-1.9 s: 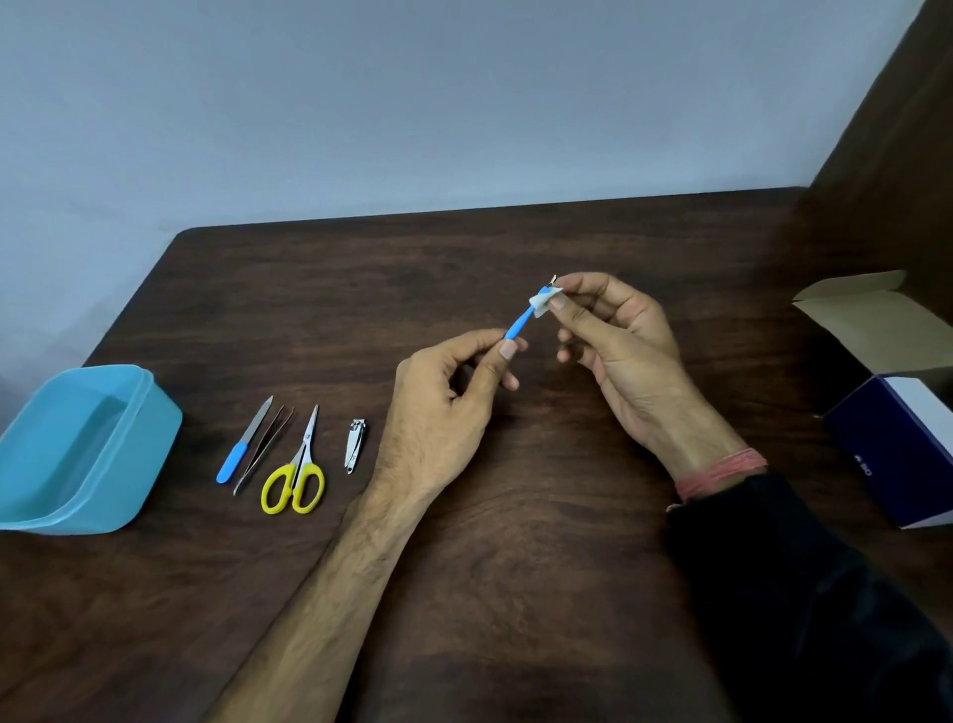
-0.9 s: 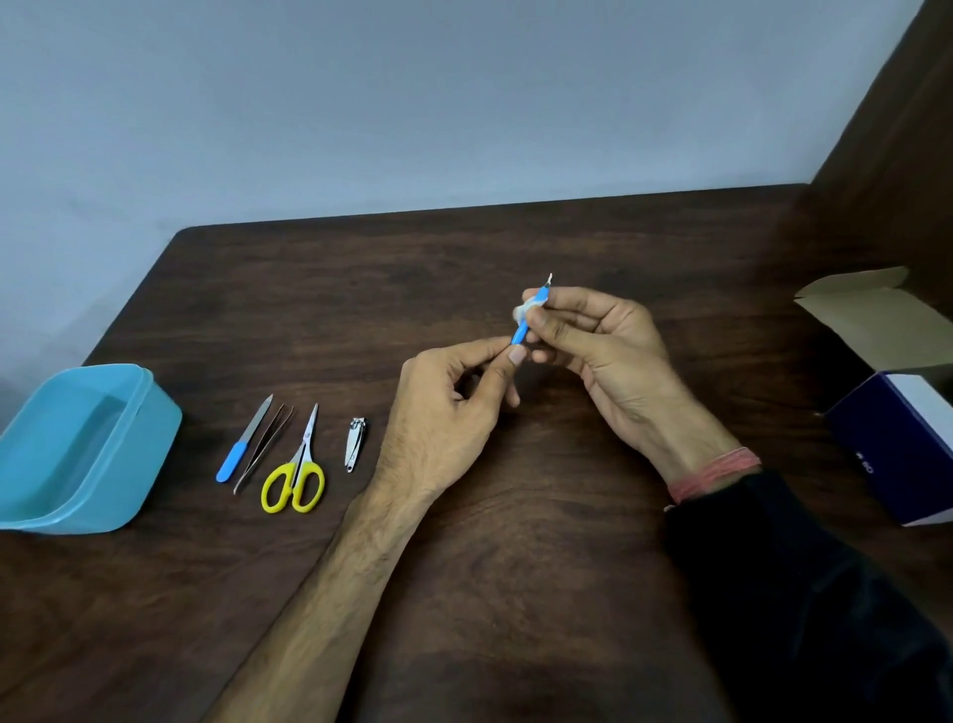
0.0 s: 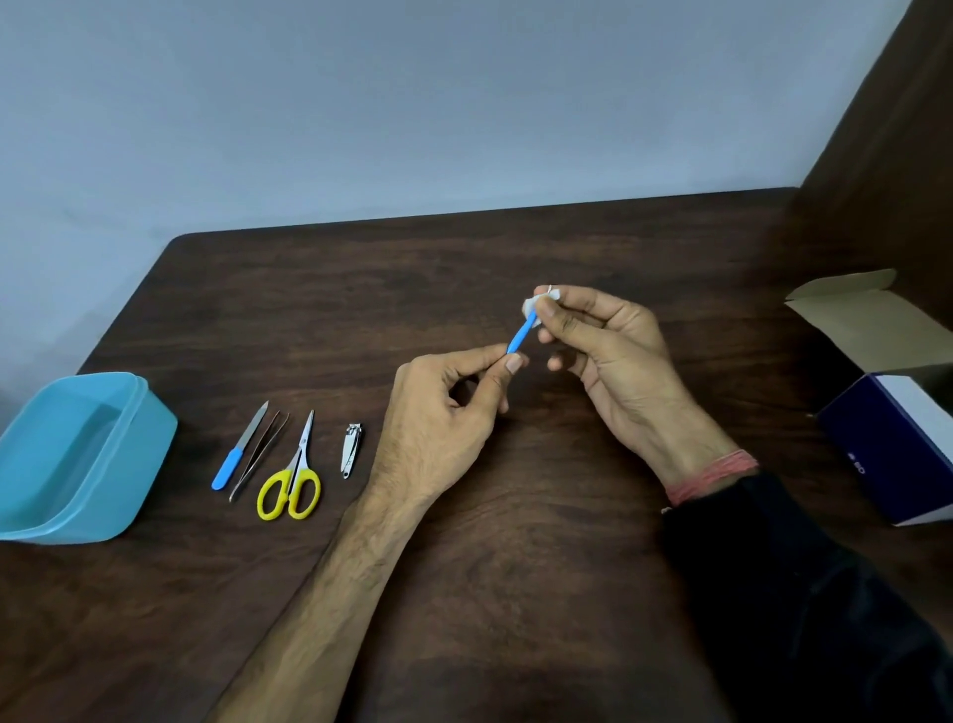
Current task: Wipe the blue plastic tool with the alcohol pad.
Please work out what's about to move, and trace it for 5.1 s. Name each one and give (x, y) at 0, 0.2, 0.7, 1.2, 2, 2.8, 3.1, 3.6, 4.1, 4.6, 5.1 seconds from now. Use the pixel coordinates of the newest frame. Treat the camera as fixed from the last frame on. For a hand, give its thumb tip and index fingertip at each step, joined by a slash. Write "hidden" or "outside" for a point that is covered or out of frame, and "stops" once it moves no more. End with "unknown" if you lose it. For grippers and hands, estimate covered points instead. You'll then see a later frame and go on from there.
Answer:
white alcohol pad: (538, 304) (531, 310) (522, 318) (525, 317) (524, 312) (531, 307) (534, 305) (526, 315) (519, 325) (525, 315) (530, 314)
left hand: (510, 354)/(525, 346) (509, 352)/(526, 343) (508, 353)/(525, 345) (498, 349)/(529, 372) (511, 358)/(528, 365) (507, 359)/(525, 360) (512, 358)/(521, 355) (513, 360)/(523, 356) (508, 350)/(529, 357) (516, 358)/(527, 361) (513, 354)/(522, 367)
right hand: (542, 314)/(535, 301) (537, 317)/(530, 306) (531, 319)/(527, 310) (535, 321)/(527, 310) (530, 323)/(522, 312) (537, 317)/(531, 304) (541, 315)/(535, 304) (535, 325)/(527, 314) (530, 327)/(523, 321) (532, 322)/(528, 314) (539, 319)/(531, 310)

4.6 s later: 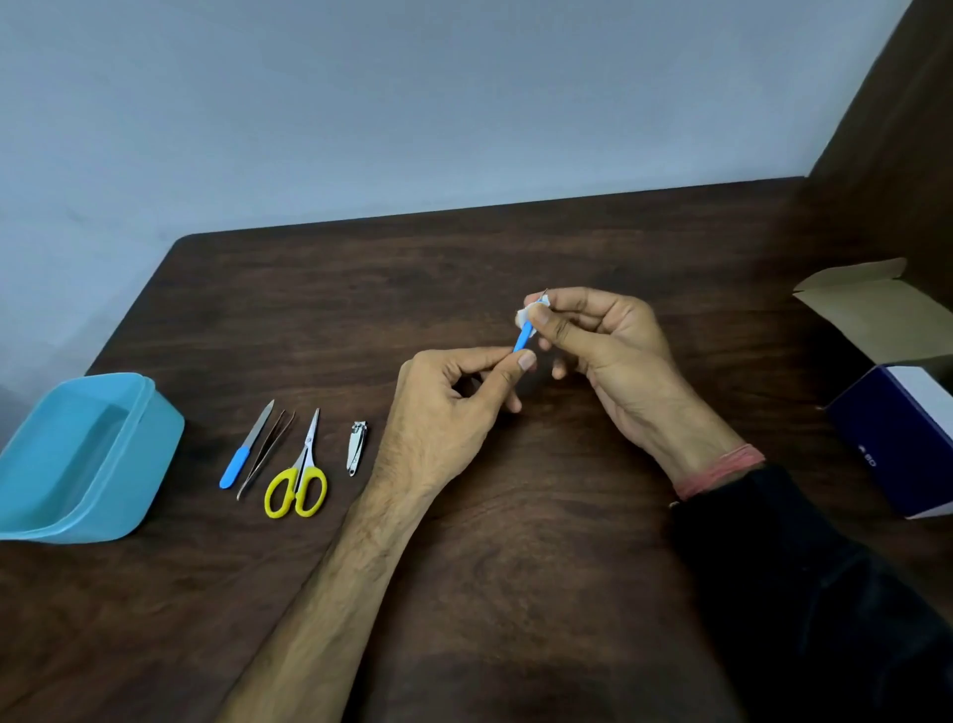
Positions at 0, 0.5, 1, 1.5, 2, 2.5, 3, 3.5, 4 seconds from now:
left hand: (520, 354)/(531, 356) (517, 350)/(527, 362) (513, 351)/(531, 360) (502, 345)/(519, 349) (513, 355)/(515, 357) (510, 347)/(521, 352) (514, 347)/(530, 366) (512, 345)/(535, 364) (505, 341)/(537, 372)

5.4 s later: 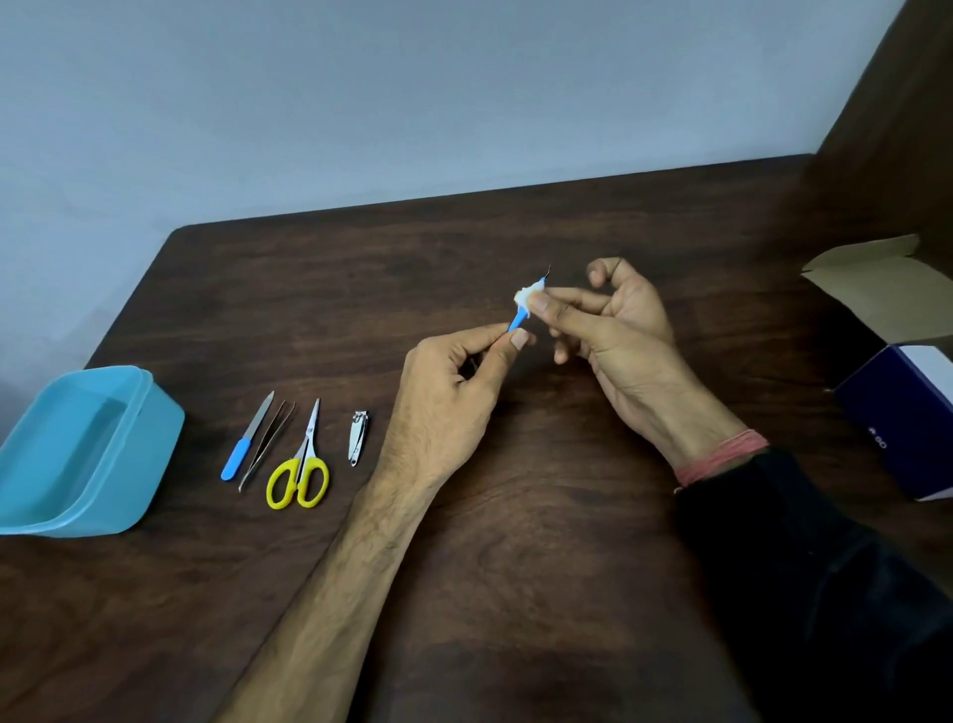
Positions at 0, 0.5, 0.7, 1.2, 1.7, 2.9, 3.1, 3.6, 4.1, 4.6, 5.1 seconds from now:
blue plastic cuticle trimmer: (523, 312) (527, 304) (523, 302) (522, 304) (520, 291) (502, 364) (499, 362) (489, 348) (494, 338) (461, 316) (471, 325)
white alcohol pad: (527, 295) (535, 285) (520, 299) (521, 299) (507, 314) (500, 351) (495, 352) (491, 361) stops
left hand: (511, 332)/(525, 333) (504, 329)/(524, 340) (503, 329)/(520, 339) (502, 331)/(518, 337) (502, 333)/(517, 354) (489, 319)/(504, 308) (487, 317)/(497, 311) (463, 310)/(482, 298) (480, 313)/(491, 299) (443, 298)/(453, 286) (453, 301)/(466, 293)
right hand: (533, 301)/(596, 280) (540, 294)/(604, 280) (526, 305)/(589, 288) (527, 304)/(592, 288) (517, 314)/(580, 294) (497, 351)/(559, 311) (504, 357)/(556, 313) (495, 367)/(539, 328) (492, 373)/(531, 335) (494, 366)/(523, 330) (495, 364)/(544, 326)

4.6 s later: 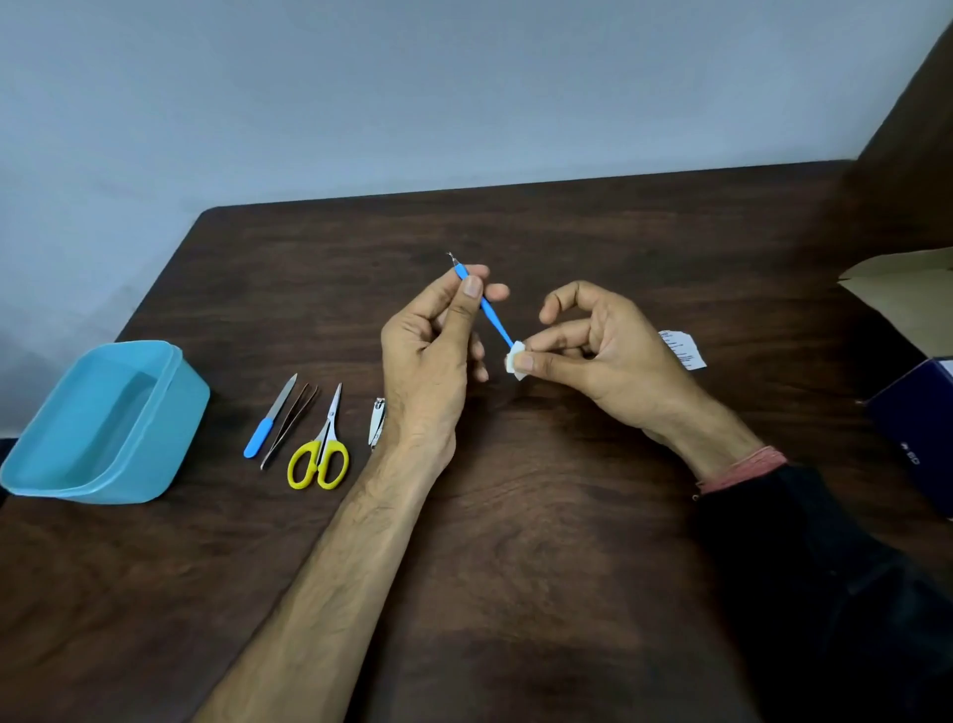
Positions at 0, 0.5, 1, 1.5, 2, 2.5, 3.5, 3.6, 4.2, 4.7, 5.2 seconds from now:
blue plastic cuticle trimmer: (487, 309) (496, 318) (551, 288) (567, 284) (567, 305) (562, 310) (569, 314) (567, 312) (553, 296) (559, 301) (562, 305)
white alcohol pad: (515, 359) (513, 358) (542, 308) (564, 290) (572, 282) (567, 288) (602, 257) (637, 242) (583, 273) stops
left hand: (470, 289)/(481, 278) (480, 293)/(493, 285) (512, 307)/(521, 291) (545, 329)/(555, 364) (541, 335)/(556, 375) (550, 323)/(562, 360) (550, 335)/(572, 365) (549, 333)/(571, 363) (531, 315)/(559, 339) (532, 316)/(565, 341) (541, 321)/(565, 348)
right hand: (517, 360)/(549, 325) (519, 358)/(571, 323) (547, 311)/(612, 293) (574, 294)/(631, 284) (580, 286)/(637, 283) (575, 293)/(638, 284) (606, 268)/(658, 272) (625, 256)/(659, 252) (594, 282)/(583, 259) (591, 286)/(581, 260) (585, 280)/(583, 253)

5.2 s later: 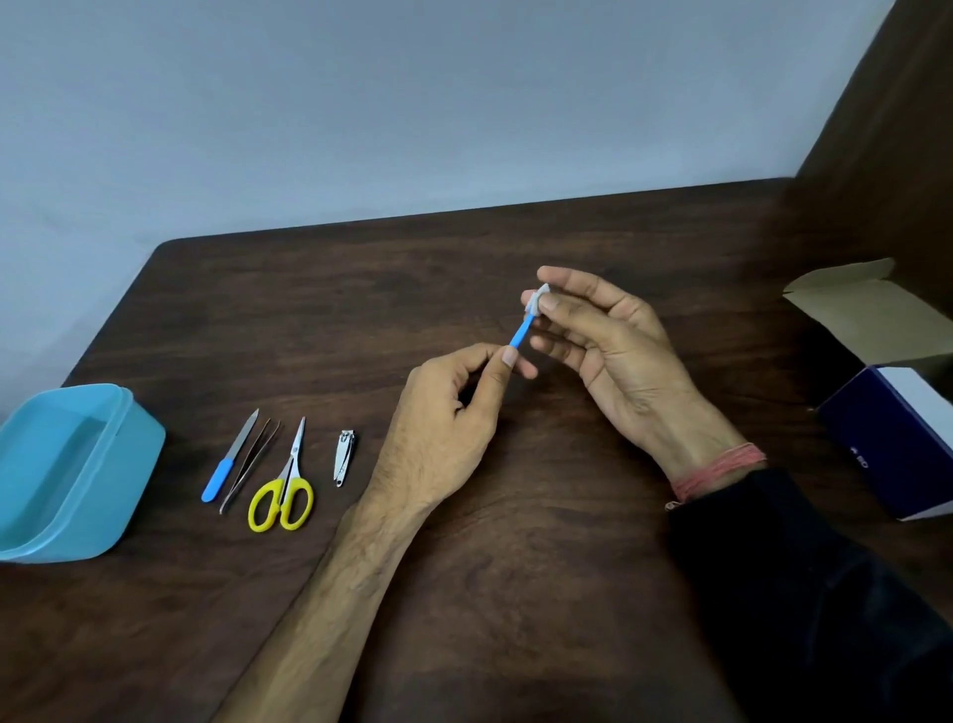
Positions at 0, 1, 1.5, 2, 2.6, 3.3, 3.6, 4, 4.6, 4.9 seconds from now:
blue plastic cuticle trimmer: (523, 329) (497, 307) (514, 325) (510, 324) (509, 326) (514, 330) (516, 326) (517, 316) stops
white alcohol pad: (538, 298) (540, 301) (522, 306) (513, 315) (508, 319) (528, 306) (529, 307) (518, 308) (507, 324) (508, 325)
left hand: (503, 345)/(528, 372) (473, 331)/(505, 359) (495, 342)/(521, 367) (495, 341)/(514, 384) (502, 350)/(520, 352) (503, 348)/(514, 338) (497, 346)/(512, 347) (487, 345)/(505, 356) (491, 345)/(505, 349) (497, 350)/(503, 347)
right hand: (544, 304)/(541, 277) (550, 301)/(559, 277) (532, 313)/(528, 285) (522, 322)/(519, 299) (515, 320)/(561, 296) (532, 308)/(584, 295) (532, 307)/(586, 294) (525, 312)/(585, 302) (510, 325)/(573, 308) (511, 326)/(574, 309)

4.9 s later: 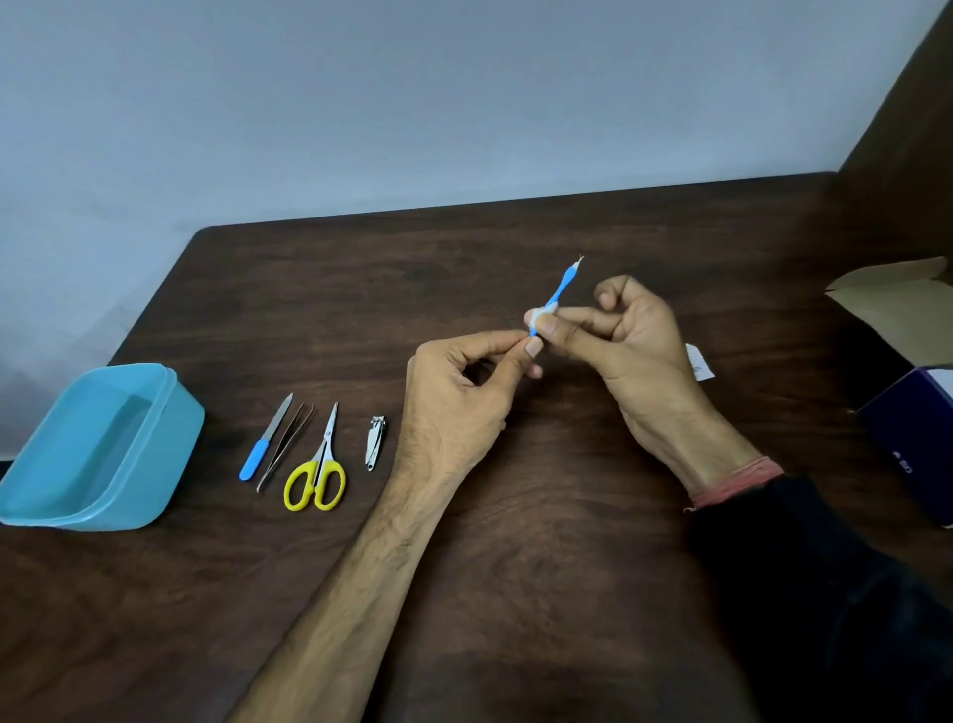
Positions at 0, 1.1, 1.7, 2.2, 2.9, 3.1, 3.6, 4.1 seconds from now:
blue plastic cuticle trimmer: (549, 307) (506, 310) (538, 315) (548, 326) (555, 338) (546, 328) (408, 366) (111, 404)
white alcohol pad: (541, 316) (504, 374) (561, 296) (567, 300) (570, 299) (567, 303) (556, 311) (527, 339)
left hand: (528, 341)/(534, 338) (496, 323)/(504, 315) (521, 336)/(532, 335) (537, 351)/(541, 341) (538, 361)/(538, 353) (522, 352)/(529, 357) (398, 396)/(397, 382) (87, 427)/(70, 422)
right hand: (543, 318)/(608, 302) (499, 380)/(560, 340) (571, 304)/(618, 294) (567, 300)/(627, 292) (571, 299)/(631, 289) (565, 310)/(616, 294) (561, 311)/(619, 295) (533, 332)/(571, 311)

